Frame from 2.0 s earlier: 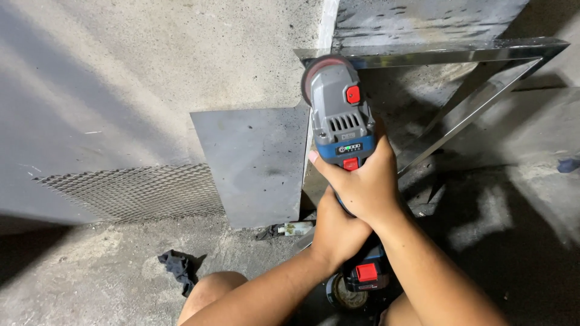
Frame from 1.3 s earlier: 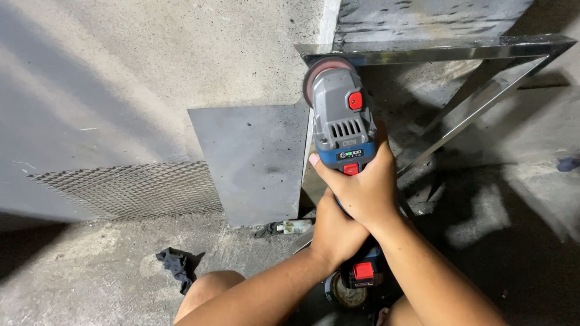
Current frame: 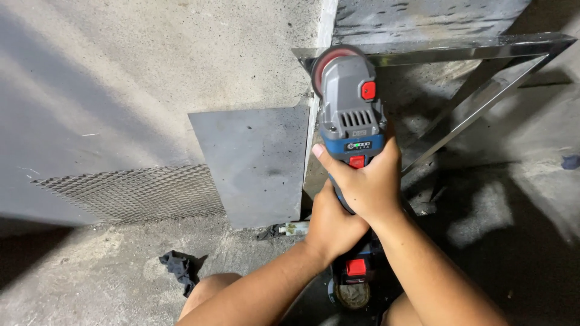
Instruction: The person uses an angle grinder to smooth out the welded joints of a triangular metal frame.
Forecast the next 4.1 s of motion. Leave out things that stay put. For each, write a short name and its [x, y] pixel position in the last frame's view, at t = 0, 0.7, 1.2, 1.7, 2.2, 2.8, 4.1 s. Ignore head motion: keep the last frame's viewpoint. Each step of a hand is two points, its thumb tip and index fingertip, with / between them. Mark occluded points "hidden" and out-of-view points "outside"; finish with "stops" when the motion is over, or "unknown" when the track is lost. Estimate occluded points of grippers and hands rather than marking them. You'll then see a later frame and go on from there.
blue and grey cordless angle grinder: [357, 161] [359, 168] [359, 171] [369, 159] [380, 150] [394, 143] [412, 140]
left hand: [378, 202]/[354, 190] [382, 203]/[358, 197] [385, 207]/[359, 199] [383, 202]/[358, 190] [389, 209]/[368, 184] [401, 202]/[372, 175] [415, 191]/[381, 172]
right hand: [315, 150]/[355, 119] [319, 158]/[357, 131] [322, 158]/[357, 134] [333, 143]/[372, 119] [339, 135]/[385, 110] [354, 126]/[395, 110] [373, 122]/[417, 104]

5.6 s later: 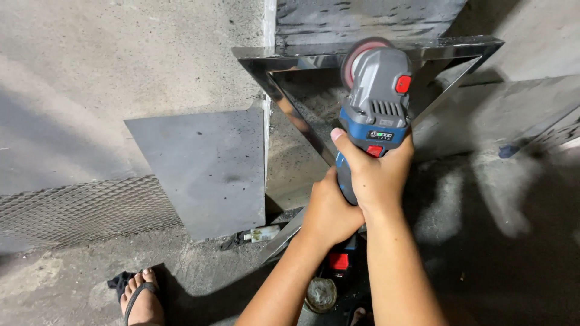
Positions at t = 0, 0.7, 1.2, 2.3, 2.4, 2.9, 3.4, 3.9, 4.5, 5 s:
blue and grey cordless angle grinder: [374, 150] [343, 159] [351, 157] [363, 152] [359, 153] [339, 156] [336, 156] [335, 157] [323, 159] [322, 154]
left hand: [382, 195]/[351, 178] [376, 193]/[349, 181] [376, 195]/[348, 183] [373, 197]/[343, 183] [372, 196]/[343, 180] [363, 191]/[337, 177] [361, 192]/[335, 177] [354, 199]/[328, 179] [350, 199]/[323, 181] [348, 196]/[321, 178]
right hand: [333, 132]/[371, 113] [302, 151]/[336, 113] [314, 149]/[346, 121] [328, 131]/[368, 115] [322, 132]/[362, 113] [302, 141]/[338, 112] [299, 144]/[336, 112] [297, 142]/[338, 115] [284, 146]/[321, 117] [278, 141]/[321, 111]

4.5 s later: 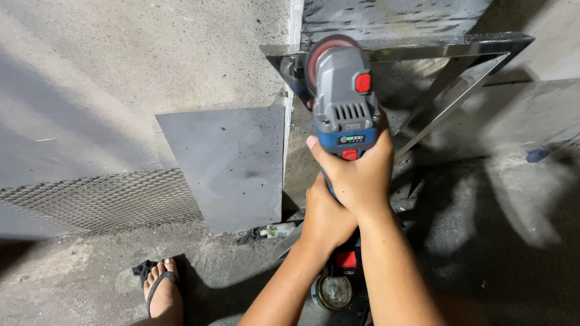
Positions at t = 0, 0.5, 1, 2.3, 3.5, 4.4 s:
right hand: [312, 140]/[350, 112] [306, 134]/[350, 106] [302, 132]/[347, 106] [309, 133]/[351, 109] [310, 131]/[351, 109] [307, 145]/[344, 119]

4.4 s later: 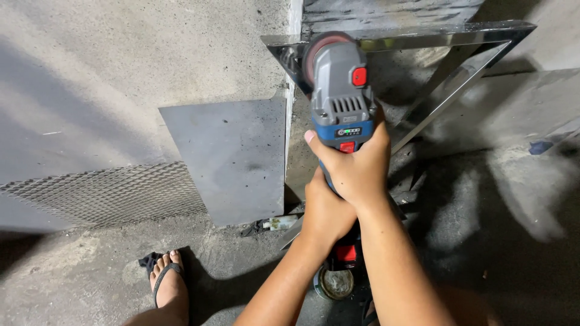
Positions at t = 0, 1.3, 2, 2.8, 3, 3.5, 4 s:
blue and grey cordless angle grinder: [346, 147] [352, 149] [347, 146] [363, 139] [358, 140] [378, 125] [391, 118]
left hand: [374, 187]/[343, 171] [378, 188]/[346, 169] [369, 186]/[342, 170] [371, 184]/[341, 169] [374, 184]/[343, 169] [384, 172]/[352, 160] [399, 170]/[364, 155]
right hand: [308, 135]/[346, 109] [316, 137]/[359, 108] [310, 131]/[350, 107] [323, 122]/[366, 102] [318, 125]/[363, 100] [337, 108]/[376, 94] [348, 103]/[392, 88]

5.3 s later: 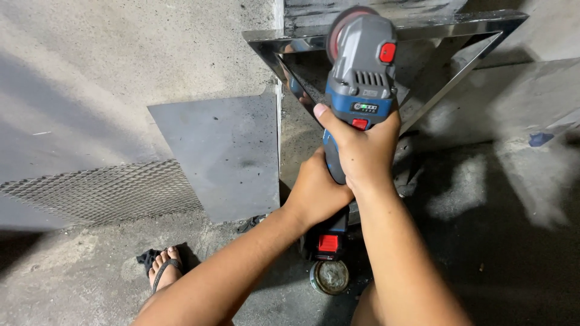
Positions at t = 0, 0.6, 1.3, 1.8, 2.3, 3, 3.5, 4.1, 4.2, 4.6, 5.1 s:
blue and grey cordless angle grinder: [359, 125] [370, 128] [359, 134] [353, 135] [355, 132] [355, 134] [344, 141] [336, 144] [333, 145] [328, 143] [323, 141]
left hand: [367, 179]/[340, 162] [354, 192]/[332, 159] [351, 191]/[325, 159] [352, 191]/[325, 163] [354, 190]/[327, 161] [351, 188]/[324, 163] [352, 187]/[322, 165] [346, 185]/[320, 170] [345, 183]/[318, 169] [343, 183]/[318, 169] [336, 192]/[319, 166]
right hand: [315, 105]/[353, 92] [331, 113]/[369, 95] [319, 120]/[358, 99] [316, 123]/[343, 103] [315, 120]/[346, 101] [320, 122]/[352, 99] [307, 132]/[332, 106] [302, 136]/[320, 111] [300, 138]/[319, 113] [296, 136]/[323, 110] [296, 133]/[322, 105]

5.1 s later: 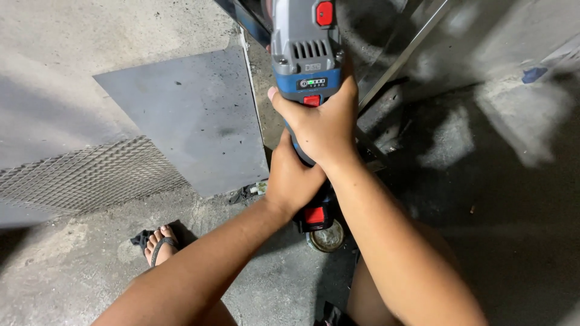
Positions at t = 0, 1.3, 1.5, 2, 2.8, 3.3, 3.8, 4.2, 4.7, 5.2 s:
blue and grey cordless angle grinder: [312, 101] [308, 102] [307, 105] [313, 106] [311, 107] [321, 102] [310, 108] [323, 102] [325, 102] [328, 99]
left hand: [329, 158]/[310, 130] [330, 150]/[304, 138] [327, 149]/[303, 138] [326, 151]/[300, 139] [327, 149]/[304, 142] [328, 153]/[301, 140] [329, 150]/[304, 141] [331, 154]/[299, 137] [335, 152]/[300, 135] [335, 150]/[300, 130]
right hand: [279, 92]/[307, 55] [267, 101]/[283, 69] [266, 104]/[279, 70] [272, 102]/[298, 71] [269, 103]/[291, 69] [278, 97]/[307, 68] [267, 105]/[286, 74] [277, 97]/[304, 69] [278, 93]/[304, 69] [282, 92]/[311, 67]

